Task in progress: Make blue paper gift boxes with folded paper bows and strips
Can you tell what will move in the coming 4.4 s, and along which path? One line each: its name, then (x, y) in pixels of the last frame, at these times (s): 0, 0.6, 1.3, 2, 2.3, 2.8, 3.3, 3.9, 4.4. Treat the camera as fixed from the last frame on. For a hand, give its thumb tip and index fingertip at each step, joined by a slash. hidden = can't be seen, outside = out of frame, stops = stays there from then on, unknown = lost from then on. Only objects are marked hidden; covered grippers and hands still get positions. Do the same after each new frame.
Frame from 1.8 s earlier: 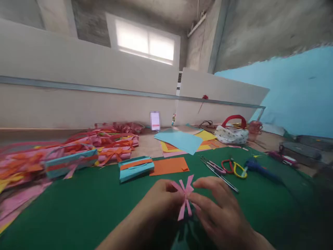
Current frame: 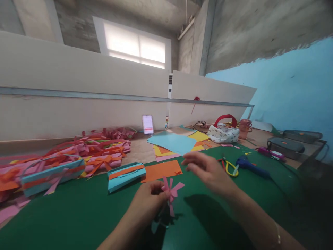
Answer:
pink paper bow: (171, 192) (173, 189) (152, 174) (152, 171) (153, 172) (152, 171) (152, 171) (153, 171) (154, 172)
small pink-handled snips: hidden (204, 163) (178, 171) (167, 168) (166, 169) (165, 168) (164, 168) (165, 169) (167, 170)
left hand: (177, 192)/(170, 197) (177, 190)/(174, 198) (157, 172)/(158, 176) (156, 171)/(156, 177) (157, 170)/(155, 178) (157, 170)/(157, 176) (157, 169)/(156, 178) (158, 170)/(158, 179) (160, 171)/(158, 178)
right hand: (190, 166)/(184, 159) (206, 167)/(207, 165) (182, 173)/(176, 175) (173, 169)/(171, 175) (173, 172)/(170, 177) (170, 172)/(162, 171) (170, 172)/(160, 171) (172, 173)/(162, 171) (172, 173)/(165, 172)

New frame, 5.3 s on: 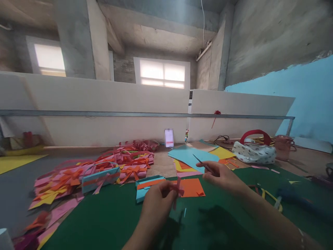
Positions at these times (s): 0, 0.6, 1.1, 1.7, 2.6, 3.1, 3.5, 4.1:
pink paper bow: (177, 188) (189, 204) (190, 204) (186, 201) (186, 197) (190, 198) (189, 201) (189, 203)
small pink-handled snips: (204, 165) (201, 185) (199, 180) (214, 156) (232, 180) stops
left hand: (182, 190)/(182, 193) (194, 206)/(191, 210) (193, 204)/(189, 208) (190, 199)/(189, 203) (186, 197)/(187, 192) (189, 198)/(190, 200) (189, 201)/(193, 203) (192, 205)/(194, 206)
right hand: (198, 177)/(195, 171) (191, 193)/(192, 195) (192, 189)/(195, 194) (211, 161)/(211, 162) (233, 178)/(239, 184) (268, 215)/(280, 234) (278, 218)/(274, 217) (203, 218)/(203, 225)

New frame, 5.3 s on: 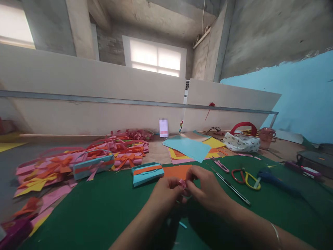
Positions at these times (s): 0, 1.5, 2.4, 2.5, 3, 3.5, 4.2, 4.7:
left hand: (190, 187)/(188, 190) (187, 189)/(187, 196) (191, 191)/(187, 194) (192, 191)/(187, 195) (189, 186)/(186, 193) (186, 189)/(186, 176) (188, 184)/(187, 187) (188, 183)/(189, 187)
right hand: (189, 181)/(188, 185) (190, 183)/(190, 186) (189, 184)/(190, 187) (189, 184)/(190, 187) (187, 182)/(186, 183) (191, 179)/(186, 168) (190, 181)/(184, 173) (191, 182)/(184, 170)

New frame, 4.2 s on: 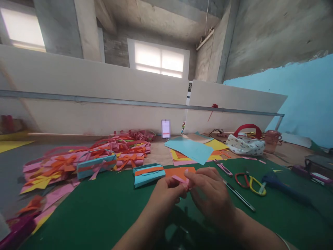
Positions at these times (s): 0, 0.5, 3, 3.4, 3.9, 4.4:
pink paper bow: (183, 183) (184, 184) (190, 190) stops
blue hot glue gun: (280, 185) (280, 185) (233, 207) (231, 214) (228, 218) (229, 221)
left hand: (190, 187)/(189, 191) (190, 186)/(191, 190) (192, 198)/(195, 200) (194, 198)/(194, 200) (193, 198)/(196, 199) (193, 200)/(198, 200)
right hand: (192, 184)/(186, 176) (193, 185)/(186, 173) (226, 215)/(224, 217) (225, 216)/(226, 219) (228, 213)/(225, 221) (225, 215)/(224, 221)

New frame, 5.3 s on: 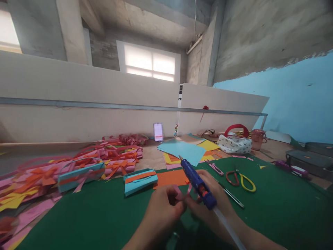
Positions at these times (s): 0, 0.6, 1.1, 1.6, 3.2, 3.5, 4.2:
pink paper bow: (183, 195) (185, 197) (183, 195) (182, 195) (171, 183) stops
blue hot glue gun: (198, 183) (197, 183) (228, 156) (256, 171) (266, 176) stops
left hand: (186, 204)/(181, 206) (186, 208)/(185, 208) (190, 203)/(184, 202) (186, 198)/(182, 198) (174, 179)/(170, 190) unknown
right hand: (190, 197)/(188, 189) (193, 194)/(191, 189) (217, 166)/(218, 164) (251, 165)/(245, 161) (171, 191)/(169, 177) (172, 190)/(169, 178) (175, 190)/(172, 180)

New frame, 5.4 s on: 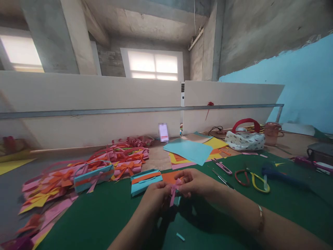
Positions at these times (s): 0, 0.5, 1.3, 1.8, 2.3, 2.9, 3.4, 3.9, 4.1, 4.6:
pink paper bow: (174, 188) (175, 190) (175, 188) (175, 186) (175, 187) (171, 180) (180, 188) (185, 194) (185, 196) (184, 198)
blue hot glue gun: (280, 176) (280, 176) (280, 176) (280, 176) (280, 176) (280, 176) (277, 174) (257, 184) (239, 193) (230, 195)
left hand: (176, 183)/(174, 191) (176, 195)/(174, 193) (164, 193)/(166, 178) (161, 183)/(164, 175) (178, 182)/(177, 186) (166, 179)/(169, 181) (170, 184)/(178, 194) (173, 187)/(174, 180) (172, 187)/(174, 179) (174, 187)/(178, 179)
right hand: (178, 194)/(174, 180) (179, 195)/(174, 181) (179, 194)/(174, 180) (179, 192)/(175, 179) (175, 190)/(175, 178) (203, 164)/(212, 168) (276, 170)/(274, 166) unknown

